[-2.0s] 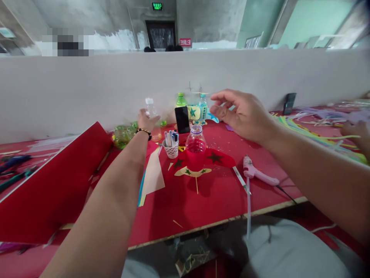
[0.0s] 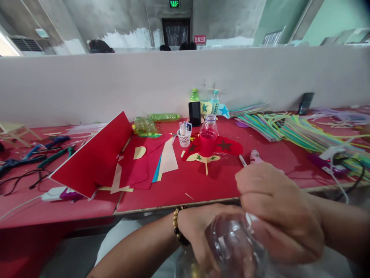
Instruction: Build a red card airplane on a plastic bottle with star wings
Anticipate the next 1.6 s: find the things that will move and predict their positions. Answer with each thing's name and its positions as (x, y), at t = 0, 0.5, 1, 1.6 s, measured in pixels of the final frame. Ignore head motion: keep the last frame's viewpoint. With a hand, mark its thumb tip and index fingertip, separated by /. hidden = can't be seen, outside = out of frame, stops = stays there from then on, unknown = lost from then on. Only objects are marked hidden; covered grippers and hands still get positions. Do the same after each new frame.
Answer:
white bottle cap: (252, 222) (247, 233) (235, 207) (235, 196)
right hand: (254, 225)/(257, 227) (257, 261)/(236, 233) (256, 225)/(235, 234) (245, 220)/(222, 191)

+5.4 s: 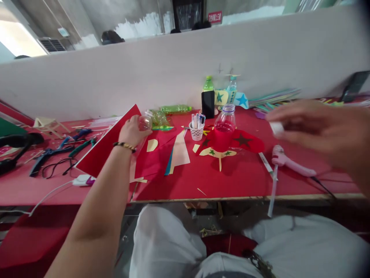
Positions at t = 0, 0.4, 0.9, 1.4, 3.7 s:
clear plastic bottle: (140, 127) (139, 140) stops
left hand: (152, 131)/(138, 119) (180, 119)/(170, 109) (235, 120)/(229, 117) (234, 122)/(227, 119) (235, 121)/(229, 115)

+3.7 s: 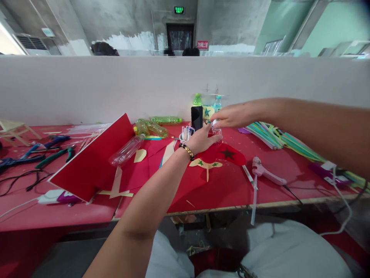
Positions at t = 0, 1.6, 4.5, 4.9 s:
left hand: (221, 136)/(216, 130) (220, 136)/(216, 132) (224, 129)/(223, 129) (224, 128)/(223, 127)

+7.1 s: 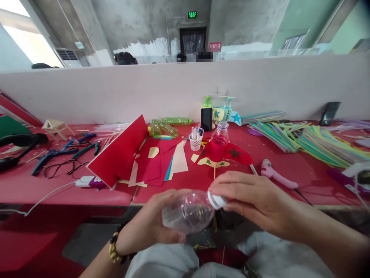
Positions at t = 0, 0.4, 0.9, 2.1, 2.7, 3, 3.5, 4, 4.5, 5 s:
clear plastic bottle: (188, 212) (207, 230) (212, 241) (164, 144) (161, 146) stops
white bottle cap: (217, 199) (233, 219) (245, 234) (178, 133) (180, 138) stops
bottle airplane with red star wings: (218, 148) (218, 148) (218, 148) (217, 150) (222, 157) (222, 166) (221, 168) (221, 170) (230, 176) (235, 167)
left hand: (190, 240)/(194, 194) (211, 268)/(211, 210) outside/(215, 218) (169, 147)/(164, 135) (188, 157)/(186, 157) (206, 173)/(202, 174) (205, 178)/(207, 175) (217, 198)/(214, 187) (196, 171)/(197, 171) (201, 165)/(199, 160)
right hand: (227, 208)/(208, 197) (238, 226)/(238, 221) (252, 253)/(236, 222) (218, 131)/(218, 120) (226, 130)/(226, 133) (227, 141)/(228, 144) (224, 146)/(226, 150) (226, 150)/(228, 154) (231, 156)/(231, 157) (244, 137)/(242, 134)

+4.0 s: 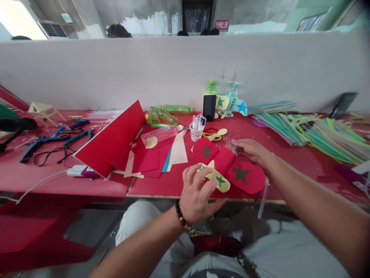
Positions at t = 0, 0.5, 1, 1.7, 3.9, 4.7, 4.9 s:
bottle airplane with red star wings: (223, 162) (231, 168) (239, 159) (247, 149) (199, 159) (189, 151) (189, 151)
pink hot glue gun: (280, 169) (280, 169) (280, 169) (280, 169) (287, 143) (227, 126) (227, 125)
left hand: (219, 193)/(217, 181) (197, 164)/(198, 164) (202, 156)/(200, 151) (250, 134)/(244, 117) (210, 158)/(212, 140) (205, 153)/(203, 134) (206, 152)/(203, 134)
right hand: (229, 142)/(232, 146) (235, 148)/(235, 149) (253, 128)/(251, 124) (252, 124)/(249, 115) (268, 143)/(268, 148) (221, 131)/(226, 135) (221, 131)/(227, 135)

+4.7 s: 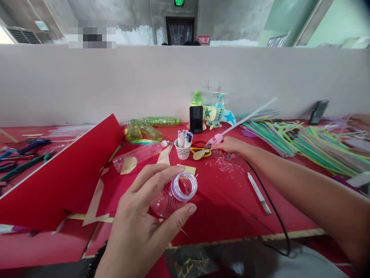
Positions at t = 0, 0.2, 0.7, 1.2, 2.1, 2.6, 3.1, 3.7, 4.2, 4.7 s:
pink hot glue gun: (217, 141) (216, 140) (217, 140) (219, 140) (218, 138) (232, 145) (248, 152) (251, 164) (257, 168) (260, 175)
yellow paper propeller: (201, 153) (201, 153) (201, 153) (204, 152) (206, 153) (209, 153) (213, 154) stops

